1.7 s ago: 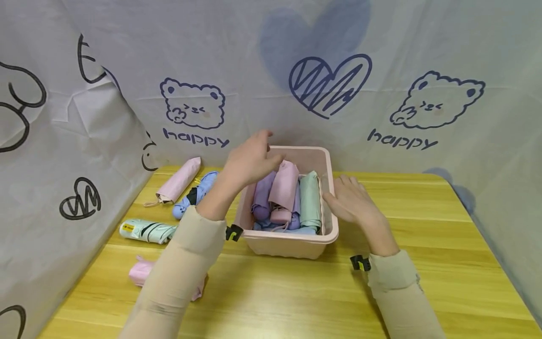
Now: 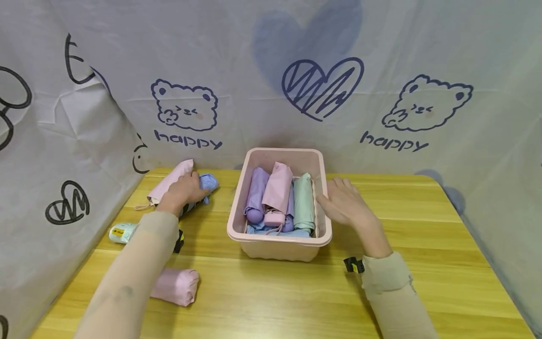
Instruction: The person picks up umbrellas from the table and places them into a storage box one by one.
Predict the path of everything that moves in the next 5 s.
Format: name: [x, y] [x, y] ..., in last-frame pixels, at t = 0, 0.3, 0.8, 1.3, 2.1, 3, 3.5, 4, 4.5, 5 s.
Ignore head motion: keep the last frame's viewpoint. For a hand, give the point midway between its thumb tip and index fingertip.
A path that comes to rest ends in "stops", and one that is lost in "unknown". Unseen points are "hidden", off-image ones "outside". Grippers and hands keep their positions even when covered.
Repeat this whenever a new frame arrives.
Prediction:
blue folded umbrella with black stripes: [193, 195] [194, 195] [194, 194] [195, 195] [200, 189] [205, 189] [209, 180] [217, 170] [230, 156] [252, 152]
left hand: [204, 181] [203, 189] [204, 187] [204, 185] [209, 177] [210, 174] [214, 165] [221, 152] [238, 145] [262, 147]

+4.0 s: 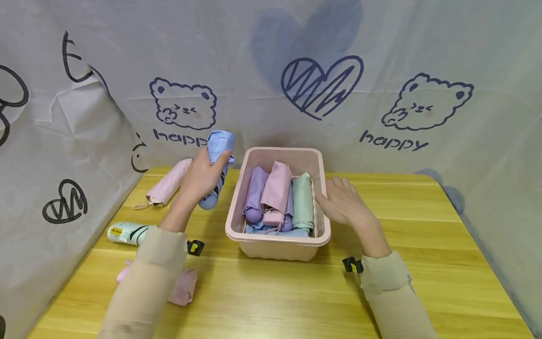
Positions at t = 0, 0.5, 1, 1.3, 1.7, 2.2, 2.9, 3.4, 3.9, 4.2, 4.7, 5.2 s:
blue folded umbrella with black stripes: [216, 169] [229, 155] [251, 151] [268, 154] [282, 164] [290, 180] [297, 192] stops
left hand: [220, 151] [237, 144] [261, 146] [278, 152] [291, 161] [296, 170] [302, 179] [298, 177] [294, 159] [292, 150] [277, 142] [244, 138]

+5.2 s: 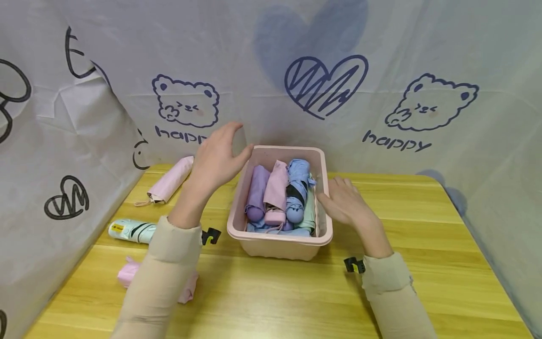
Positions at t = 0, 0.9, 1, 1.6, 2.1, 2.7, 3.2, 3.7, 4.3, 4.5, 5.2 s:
pale pink sleeved umbrella: [171, 180] [171, 180] [171, 180] [173, 174] [176, 174] [177, 175] [181, 176] [184, 167] [189, 154] [194, 152] [222, 151]
left hand: [246, 137] [202, 151] [198, 152] [185, 167] [182, 176] [182, 173] [186, 173] [191, 163] [195, 151] [199, 149] [224, 148]

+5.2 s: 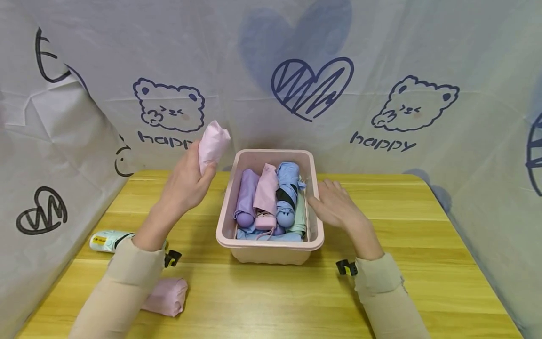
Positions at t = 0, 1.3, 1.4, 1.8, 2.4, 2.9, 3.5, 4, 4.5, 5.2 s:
pale pink sleeved umbrella: [206, 158] [259, 197] [261, 203] [272, 217] [276, 228] [274, 232] [273, 233] stops
left hand: [211, 153] [268, 199] [271, 204] [279, 218] [283, 226] [277, 234] [275, 232] [265, 212] [230, 190] [184, 201]

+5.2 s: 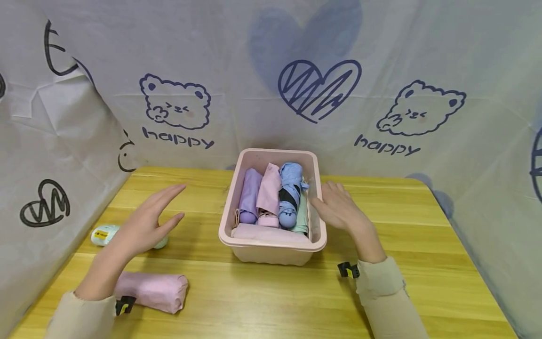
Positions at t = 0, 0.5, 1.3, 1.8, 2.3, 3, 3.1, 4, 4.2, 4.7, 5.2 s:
mint folded umbrella with black stripes: [119, 236] [119, 236] [131, 238] [132, 234] [134, 229] [156, 205] [161, 201] [215, 184] [231, 181] [262, 187] [272, 191]
left hand: [187, 198] [155, 210] [149, 237] [148, 235] [152, 230] [171, 208] [177, 204] [224, 188] [237, 188] [261, 192] [270, 199]

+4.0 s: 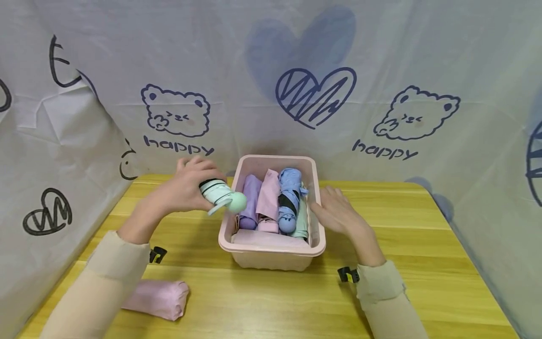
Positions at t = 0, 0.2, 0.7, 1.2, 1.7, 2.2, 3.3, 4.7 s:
mint folded umbrella with black stripes: [214, 190] [230, 187] [260, 193] [271, 197] stops
left hand: [224, 194] [237, 194] [260, 198] [270, 205] [273, 201] [272, 199] [273, 188] [179, 244]

